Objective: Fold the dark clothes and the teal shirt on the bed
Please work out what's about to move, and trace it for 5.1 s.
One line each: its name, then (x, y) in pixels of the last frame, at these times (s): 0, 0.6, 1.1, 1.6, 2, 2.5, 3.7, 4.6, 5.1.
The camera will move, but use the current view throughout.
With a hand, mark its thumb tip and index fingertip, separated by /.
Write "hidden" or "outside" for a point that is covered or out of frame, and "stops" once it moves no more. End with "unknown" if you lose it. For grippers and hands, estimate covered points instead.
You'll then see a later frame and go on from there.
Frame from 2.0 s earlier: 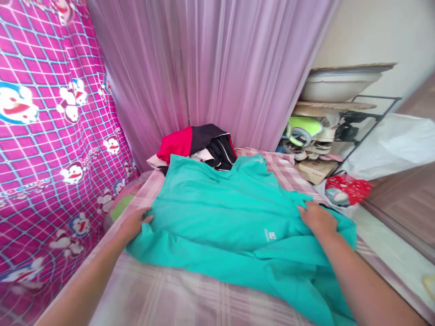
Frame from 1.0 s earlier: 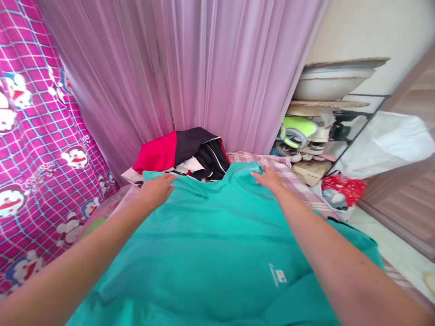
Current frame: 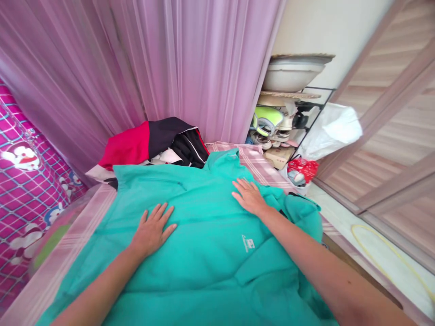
teal long-sleeved shirt: (198, 234) (200, 232) (200, 232) (201, 233) (200, 232) (201, 232) (198, 237) (195, 252) (198, 255)
left hand: (174, 224)/(173, 208) (174, 223)/(173, 207) (174, 224)/(173, 207) (175, 224)/(173, 207) (175, 223)/(173, 207) (175, 223)/(173, 207) (182, 293)/(180, 271) (74, 322)/(79, 293) outside/(48, 311)
right hand: (234, 193)/(233, 183) (262, 187)/(264, 184) (253, 183)/(255, 180) (248, 181)/(247, 175) (236, 184)/(238, 177) (236, 182)/(243, 174) unknown

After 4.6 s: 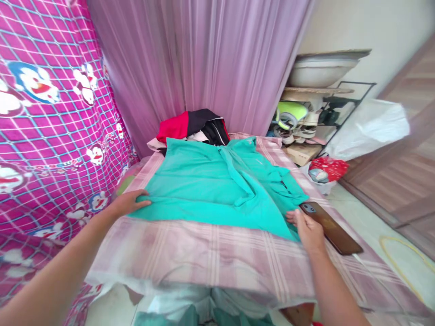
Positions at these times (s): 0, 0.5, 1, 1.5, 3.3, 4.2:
teal long-sleeved shirt: (212, 188) (214, 189) (211, 186) (211, 182) (212, 177) (214, 184)
left hand: (151, 202)/(149, 197) (145, 197)/(140, 196) (145, 201)/(145, 196) unknown
right hand: (294, 210)/(286, 214) (290, 216)/(284, 218) (279, 229)/(275, 224) (277, 205)/(274, 203) (293, 198)/(289, 203) (265, 163)/(275, 155)

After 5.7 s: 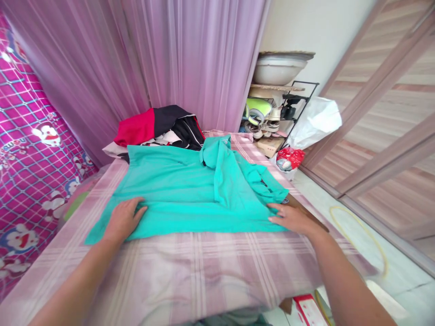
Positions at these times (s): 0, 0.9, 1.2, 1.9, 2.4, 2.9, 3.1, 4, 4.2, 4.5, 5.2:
teal long-sleeved shirt: (189, 190) (190, 190) (191, 189) (190, 190) (190, 189) (191, 188) (192, 192) (193, 192) (193, 191) (195, 192) (199, 193)
left hand: (146, 207)/(144, 201) (159, 214)/(164, 209) (146, 215)/(144, 205) (161, 214)/(157, 202) (160, 215)/(157, 202) (159, 219)/(155, 206) (160, 221)/(155, 208) (152, 204)/(149, 195) (178, 184)/(174, 174) (221, 160)/(211, 155) (200, 193)/(201, 192)

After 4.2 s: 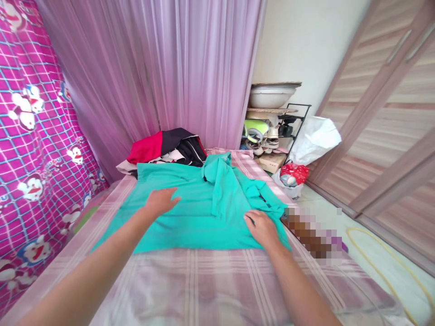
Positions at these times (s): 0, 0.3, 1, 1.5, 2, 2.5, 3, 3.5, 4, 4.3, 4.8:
left hand: (179, 198)/(177, 189) (220, 175)/(212, 171) (199, 206)/(200, 206) (200, 194)/(194, 185) (200, 238)/(203, 246) (199, 210)/(194, 194) (220, 245)/(222, 221) (162, 215)/(166, 215) (137, 222)/(135, 222) (128, 223)/(126, 222) (160, 228)/(158, 215)
right hand: (246, 215)/(244, 215) (247, 216)/(243, 217) (249, 215)/(245, 215) (251, 214)/(248, 215) (255, 210)/(251, 209) (252, 211)/(249, 212) (234, 188)/(232, 185) (209, 200)/(211, 195) (193, 223)/(195, 224) (193, 219)/(195, 219) (196, 220)/(201, 219)

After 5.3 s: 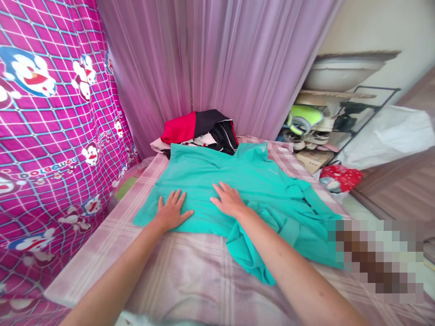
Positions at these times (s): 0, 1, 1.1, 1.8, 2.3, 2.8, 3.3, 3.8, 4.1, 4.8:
teal long-sleeved shirt: (230, 193) (227, 194) (228, 193) (228, 194) (221, 194) (219, 196) (218, 197) (221, 194) (223, 193) (228, 194)
left hand: (192, 210)/(184, 193) (223, 192)/(219, 182) (213, 187)/(208, 178) (209, 179)/(206, 171) (206, 178)/(202, 171) (205, 179)/(201, 170) unknown
right hand: (214, 197)/(216, 185) (253, 191)/(260, 186) (252, 192)/(260, 186) (253, 192)/(260, 187) (240, 192)/(240, 183) (265, 175)/(273, 172) (258, 178)/(261, 173) (276, 196)/(276, 187) (276, 196)/(276, 187) (230, 216)/(230, 203)

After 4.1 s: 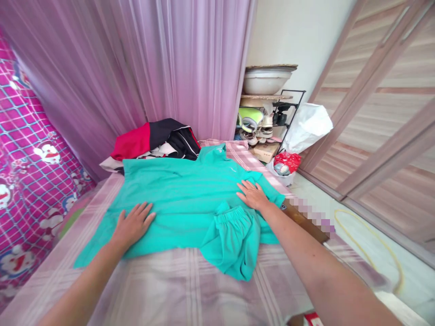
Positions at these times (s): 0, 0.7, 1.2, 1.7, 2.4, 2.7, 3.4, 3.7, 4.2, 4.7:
left hand: (152, 214)/(153, 203) (151, 216)/(151, 206) (155, 227)/(151, 212) (183, 230)/(178, 214) (186, 232)/(180, 214) (185, 231)/(180, 214) (183, 231)/(180, 215) (183, 231)/(179, 216) (205, 169)/(201, 174) (220, 153)/(219, 148)
right hand: (238, 193)/(237, 185) (197, 224)/(197, 211) (200, 219)/(198, 208) (201, 220)/(199, 209) (226, 204)/(222, 204) (234, 213)/(231, 209) unknown

